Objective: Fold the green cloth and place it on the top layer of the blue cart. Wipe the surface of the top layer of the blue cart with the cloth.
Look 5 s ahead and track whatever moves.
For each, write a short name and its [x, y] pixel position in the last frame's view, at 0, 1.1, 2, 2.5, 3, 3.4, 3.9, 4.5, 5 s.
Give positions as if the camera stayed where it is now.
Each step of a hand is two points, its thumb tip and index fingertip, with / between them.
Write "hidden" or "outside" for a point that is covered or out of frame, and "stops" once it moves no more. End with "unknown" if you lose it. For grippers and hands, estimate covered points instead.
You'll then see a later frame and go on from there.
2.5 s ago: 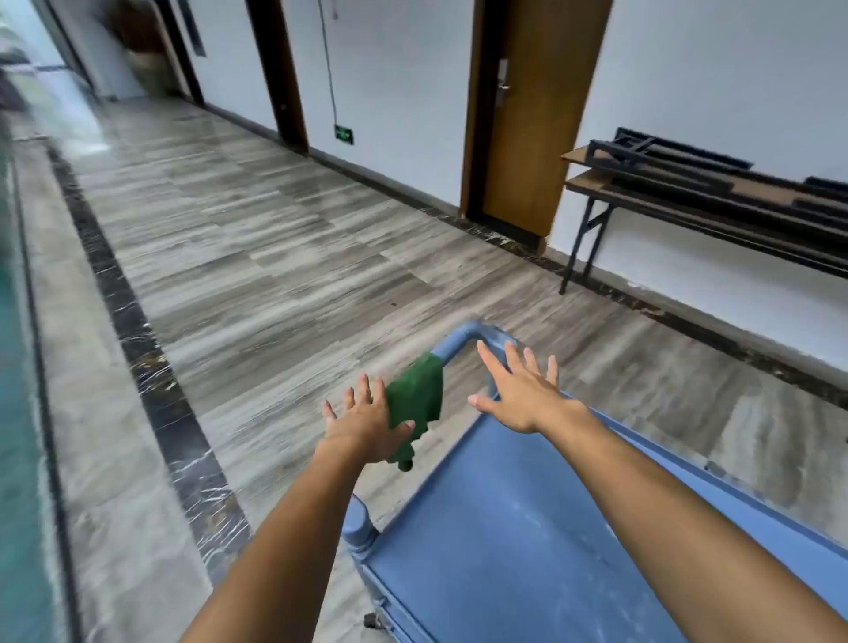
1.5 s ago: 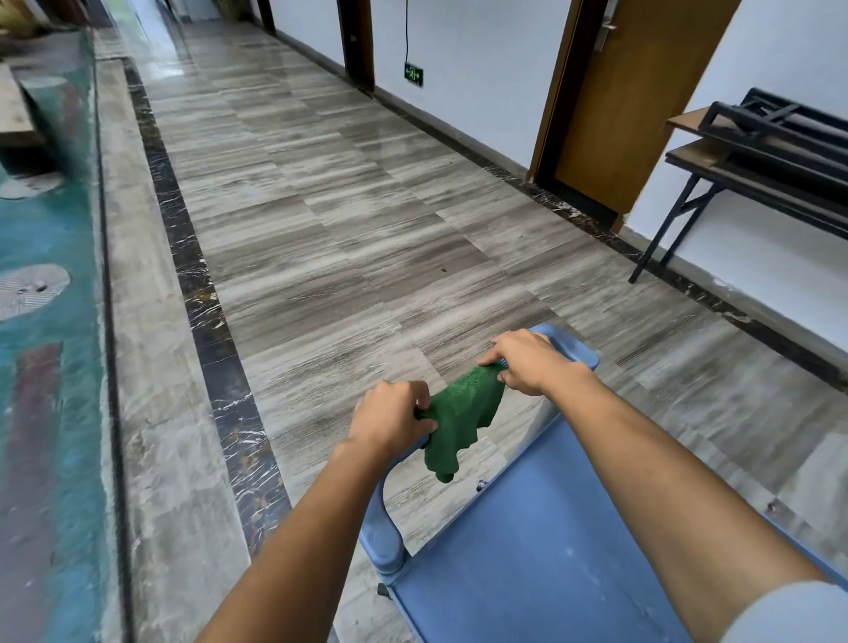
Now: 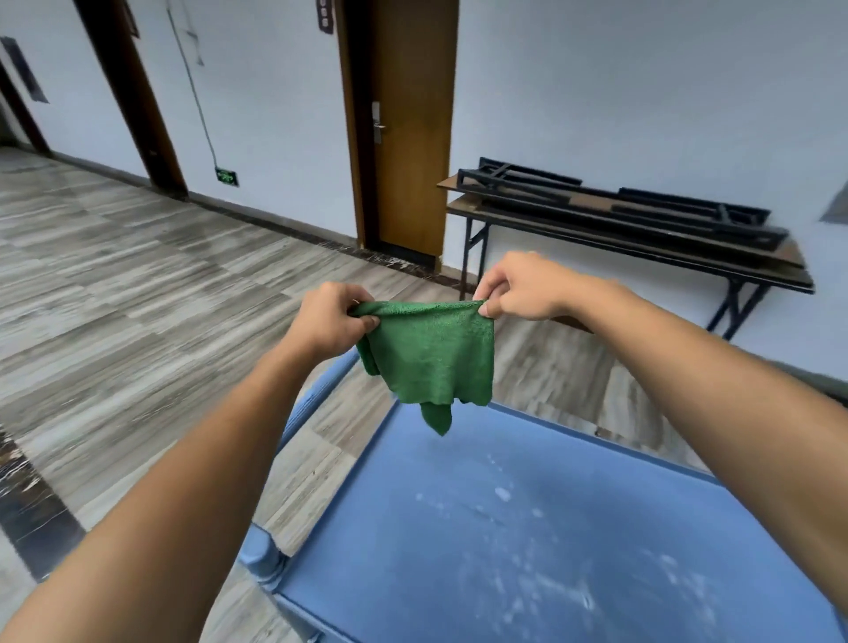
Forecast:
green cloth: [429, 355] [783, 560] [788, 533] [771, 572] [752, 568] [761, 601] outside [741, 602] [707, 504]
left hand: [373, 321]/[377, 313] [706, 469]/[712, 466] [730, 533]/[731, 527] [733, 568]/[715, 565] [651, 501]/[643, 478] [648, 508]/[645, 479] [648, 499]/[644, 478] [609, 470]/[616, 457] [613, 467]/[616, 454]
right hand: [480, 314]/[476, 310] outside outside [800, 583]/[799, 579] [717, 534]/[735, 507] [712, 574]/[737, 542] outside [685, 579]/[700, 543] [661, 490]/[675, 464]

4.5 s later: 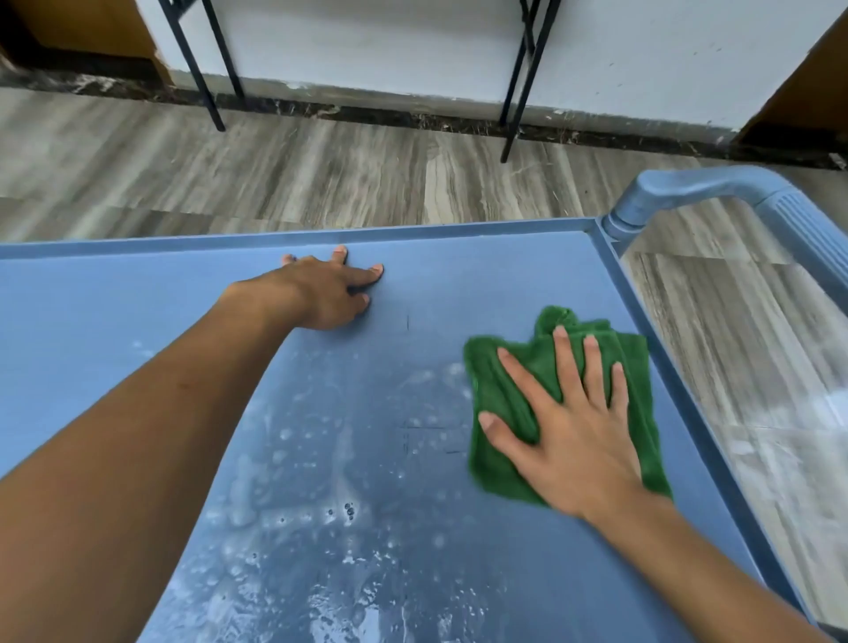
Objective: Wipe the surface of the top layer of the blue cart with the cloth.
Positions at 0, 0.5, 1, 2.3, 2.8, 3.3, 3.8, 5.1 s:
green cloth: [563, 411] [511, 284] [576, 488] [476, 270] [485, 332] [532, 588] [479, 421] [466, 574]
left hand: [367, 291]/[380, 265] [373, 284]/[381, 259] [390, 283]/[398, 260] [376, 272]/[385, 248] [314, 285]/[323, 262] stops
right hand: [489, 415]/[507, 347] [450, 289]/[466, 241] [502, 511]/[511, 431] [419, 272]/[430, 231] [424, 343]/[435, 291] [448, 623]/[470, 526] [411, 426]/[423, 363] [390, 612]/[409, 522]

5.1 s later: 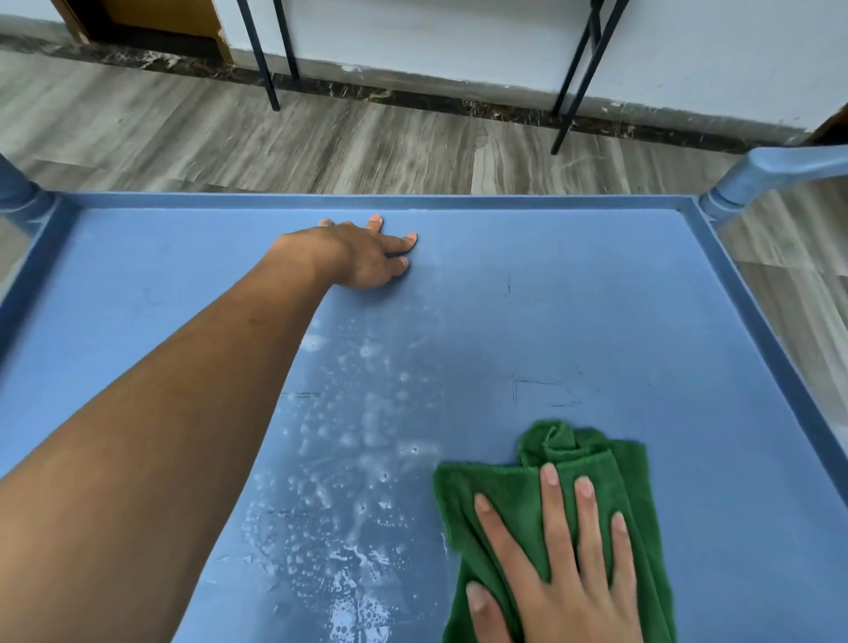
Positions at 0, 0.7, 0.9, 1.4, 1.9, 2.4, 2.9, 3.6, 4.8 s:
green cloth: [554, 541] [503, 348] [478, 275] [474, 265] [492, 479] [492, 559] [434, 275] [426, 260] [425, 536]
left hand: [406, 260]/[412, 235] [401, 258]/[408, 236] [400, 254]/[406, 238] [345, 263]/[352, 242] [345, 266]/[354, 245] [340, 263]/[350, 243] [337, 259]/[347, 243] [257, 270]/[265, 250] [257, 275]/[267, 253]
right hand: [480, 567]/[494, 488] [440, 347]/[450, 298] [422, 273]/[432, 232] [413, 267]/[427, 226] [421, 500]/[433, 429] [391, 585]/[427, 489] [360, 281]/[383, 237] [357, 265]/[380, 224] [334, 553]/[360, 470]

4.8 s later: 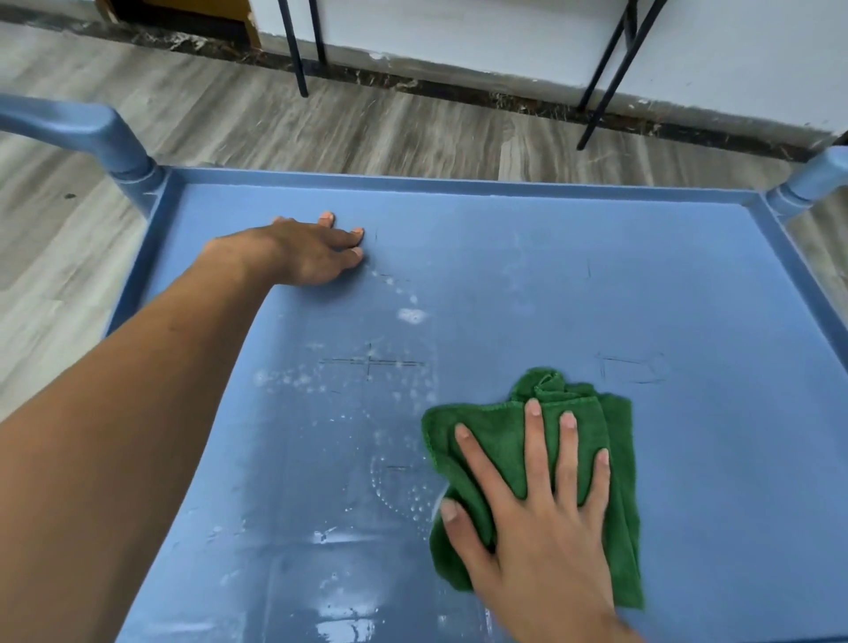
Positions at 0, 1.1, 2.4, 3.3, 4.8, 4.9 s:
green cloth: [535, 491] [472, 251] [450, 373] [431, 235] [395, 334] [392, 299]
left hand: [362, 250]/[362, 231] [348, 254]/[355, 234] [344, 251]/[352, 233] [275, 279]/[293, 247] [272, 274]/[291, 251] [271, 274]/[293, 252]
right hand: [450, 504]/[466, 432] [406, 261]/[426, 218] [378, 385]/[397, 327] [367, 233]/[390, 198] [327, 335]/[349, 282] [324, 301]/[347, 254]

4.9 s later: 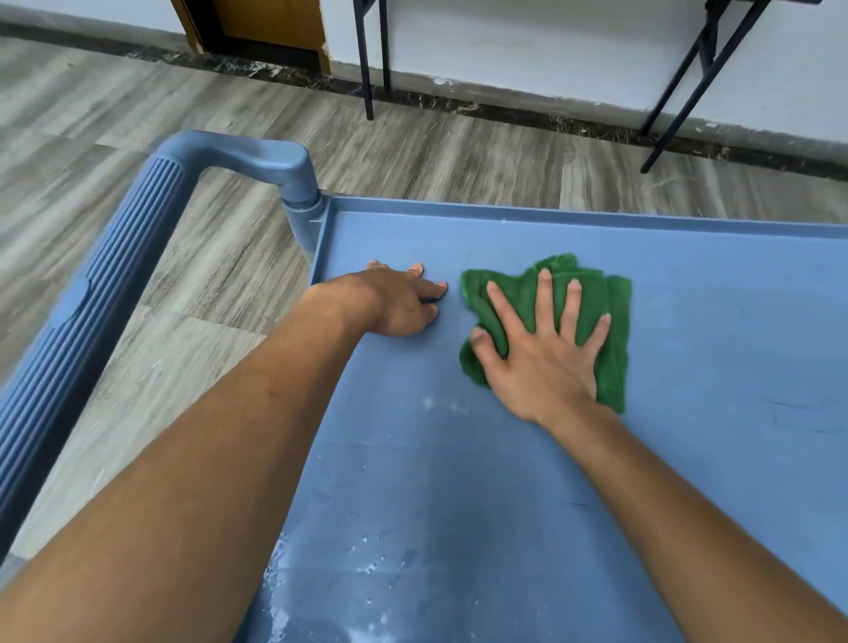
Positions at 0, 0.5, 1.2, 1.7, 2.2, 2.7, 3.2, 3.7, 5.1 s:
green cloth: [547, 331] [534, 267] [558, 528] [551, 563] [501, 341] [494, 263] [486, 405] [483, 592] outside
left hand: [436, 303]/[446, 281] [420, 319]/[433, 294] [400, 331]/[421, 306] [385, 330]/[422, 305] [378, 332]/[418, 307] [356, 387]/[393, 340] [346, 403]/[387, 352] [342, 387]/[385, 355] [360, 470]/[345, 440]
right hand: [479, 330]/[496, 285] [469, 262]/[489, 227] [480, 544]/[499, 464] [468, 573]/[489, 490] [437, 341]/[453, 292] [430, 257]/[451, 222] [415, 423]/[429, 358] [397, 640]/[409, 538] outside

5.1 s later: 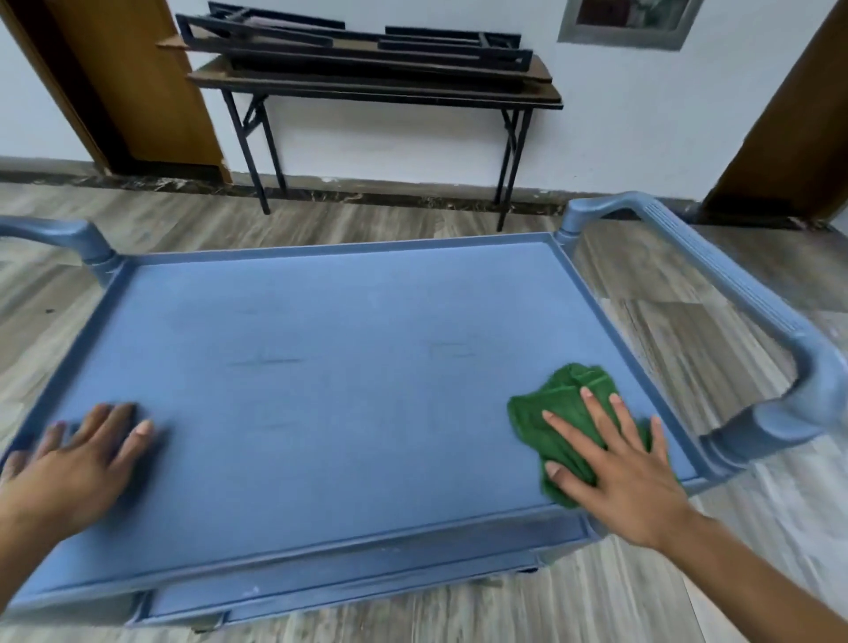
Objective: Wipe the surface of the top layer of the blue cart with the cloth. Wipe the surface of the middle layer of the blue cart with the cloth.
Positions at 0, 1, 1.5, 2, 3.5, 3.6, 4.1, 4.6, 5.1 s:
green cloth: [572, 427] [204, 529] outside outside [514, 485] [511, 477] [495, 394] [489, 369] [519, 503]
left hand: [129, 446]/[128, 432] [33, 614]/[40, 538] outside outside [490, 546]/[478, 501] [472, 537]/[454, 488] [469, 540]/[451, 488] [458, 518]/[454, 492] [468, 553]/[451, 493]
right hand: [558, 466]/[555, 407] [135, 607]/[154, 558] outside outside [493, 499]/[484, 477] [491, 489]/[484, 467] [472, 404]/[472, 383] [468, 380]/[469, 363] [502, 525]/[489, 492]

